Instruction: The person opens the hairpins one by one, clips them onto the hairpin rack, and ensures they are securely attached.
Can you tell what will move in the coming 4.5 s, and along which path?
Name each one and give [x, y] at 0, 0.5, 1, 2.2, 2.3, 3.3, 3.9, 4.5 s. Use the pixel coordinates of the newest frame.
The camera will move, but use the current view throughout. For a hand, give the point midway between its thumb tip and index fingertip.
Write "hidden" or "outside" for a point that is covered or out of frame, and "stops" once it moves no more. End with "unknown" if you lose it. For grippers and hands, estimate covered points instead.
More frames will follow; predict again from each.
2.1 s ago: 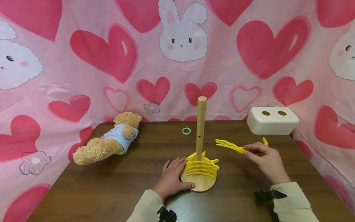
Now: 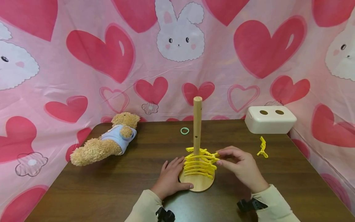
yellow hairpin: [262, 147] [262, 147] [262, 147] [262, 147] [262, 147] [262, 147] [262, 147] [247, 151]
right hand: [218, 159] [215, 159] [213, 161] [216, 158] [218, 157] [256, 149] [267, 154] [260, 155]

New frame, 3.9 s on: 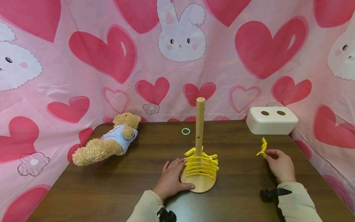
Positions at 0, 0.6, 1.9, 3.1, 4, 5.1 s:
yellow hairpin: [263, 148] [249, 151] [233, 145] [216, 148] [203, 152] [202, 152]
right hand: [268, 155] [262, 156] [246, 149] [230, 153] [217, 156] unknown

